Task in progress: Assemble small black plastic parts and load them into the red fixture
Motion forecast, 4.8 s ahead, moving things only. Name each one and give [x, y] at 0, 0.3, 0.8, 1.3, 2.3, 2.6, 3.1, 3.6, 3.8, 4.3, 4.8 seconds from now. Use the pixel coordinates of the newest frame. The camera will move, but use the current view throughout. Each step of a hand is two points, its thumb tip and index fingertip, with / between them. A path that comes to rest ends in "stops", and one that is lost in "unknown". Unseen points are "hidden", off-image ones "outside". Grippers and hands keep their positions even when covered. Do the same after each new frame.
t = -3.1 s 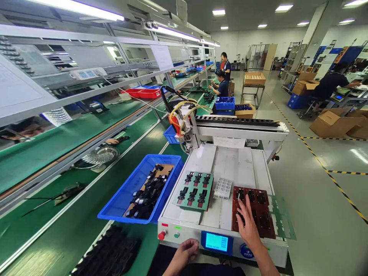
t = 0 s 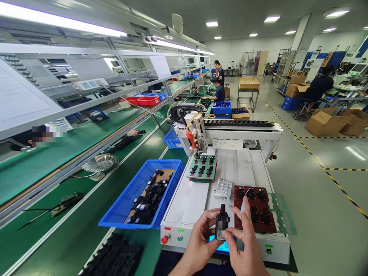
black plastic part: [222, 225] [220, 224] [209, 212] hidden hidden hidden hidden hidden hidden hidden hidden
black plastic part: [254, 215] [255, 214] [255, 213] [256, 211] [229, 227] [228, 227] [228, 227] [229, 229] [229, 230] [188, 201] hidden
black plastic part: [266, 217] [266, 217] [266, 217] [266, 217] [266, 217] [266, 217] [266, 217] [266, 217] [266, 217] [266, 217] [253, 219]
left hand: [227, 236]/[221, 217] [222, 235]/[217, 217] [207, 222]/[203, 208] [170, 191]/[168, 188] [233, 241]/[226, 217] [233, 241]/[226, 217] [233, 241]/[225, 217] [234, 245]/[226, 220] [234, 247]/[229, 219] [193, 201]/[186, 198] [208, 206]/[206, 201]
right hand: [229, 230]/[240, 210] [225, 230]/[247, 206] [233, 220]/[248, 199] [251, 212]/[259, 199] [247, 227]/[256, 202] [237, 230]/[251, 202] [236, 230]/[251, 203] [236, 234]/[250, 208] [238, 235]/[258, 209] unknown

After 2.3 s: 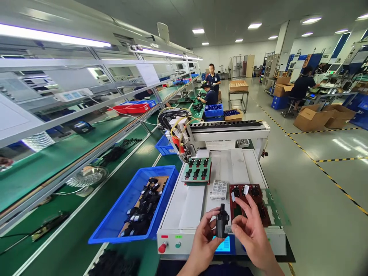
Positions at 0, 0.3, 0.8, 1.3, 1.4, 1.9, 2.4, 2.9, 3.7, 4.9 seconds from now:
black plastic part: [222, 222] [221, 223] [221, 223] [222, 224] [222, 225] [183, 205] hidden hidden hidden hidden
black plastic part: [262, 210] [262, 210] [262, 210] [262, 210] [262, 210] [262, 210] [247, 213] [228, 217] [228, 215] [182, 201]
left hand: [227, 235]/[220, 214] [226, 235]/[219, 214] [226, 235]/[218, 214] [227, 238]/[219, 216] [227, 240]/[222, 215] [188, 204]/[181, 202] [203, 207]/[201, 203] [222, 226]/[231, 214] [228, 225]/[226, 206] [184, 201]/[179, 197]
right hand: [238, 220]/[246, 196] [229, 224]/[242, 196] [229, 224]/[242, 197] [229, 228]/[241, 202] [230, 228]/[248, 202] unknown

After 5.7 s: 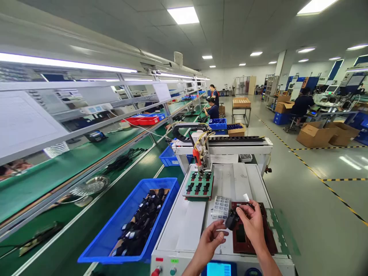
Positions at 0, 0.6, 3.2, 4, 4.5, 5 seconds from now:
black plastic part: [232, 219] [224, 232] hidden hidden hidden hidden
left hand: [223, 233]/[224, 222] [227, 245]/[223, 220] [224, 207]/[227, 198] [224, 208]/[222, 213] stops
right hand: [240, 208]/[247, 202] [236, 229]/[237, 240] [242, 237]/[241, 234] [232, 210]/[231, 212] [232, 213]/[228, 212] [229, 212]/[227, 199]

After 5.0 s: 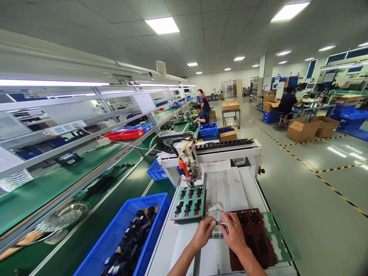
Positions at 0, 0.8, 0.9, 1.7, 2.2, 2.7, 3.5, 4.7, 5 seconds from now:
black plastic part: [255, 217] [255, 217] [254, 215] [231, 247] [232, 247] [233, 250] [221, 250] [215, 263] [214, 265]
black plastic part: [244, 219] [244, 219] [244, 219] [244, 219] [244, 219] [244, 219] [244, 219] [229, 251] [228, 250]
sheet of white labels: [216, 220] [215, 205] [216, 209] [209, 237] stops
left hand: [217, 220]/[215, 229] [224, 214]/[223, 209] [223, 220]/[224, 213] [235, 267]/[228, 234] [236, 269]/[231, 234] [241, 269]/[233, 237] [224, 262]/[218, 235] [232, 269]/[225, 241] [227, 264]/[224, 240]
right hand: [223, 224]/[220, 210] [247, 215]/[249, 201] [249, 210]/[259, 197] [248, 232]/[253, 212] [237, 248]/[245, 218] [239, 249]/[248, 218] [247, 226]/[258, 209] [244, 243]/[243, 248] [233, 257]/[234, 267]

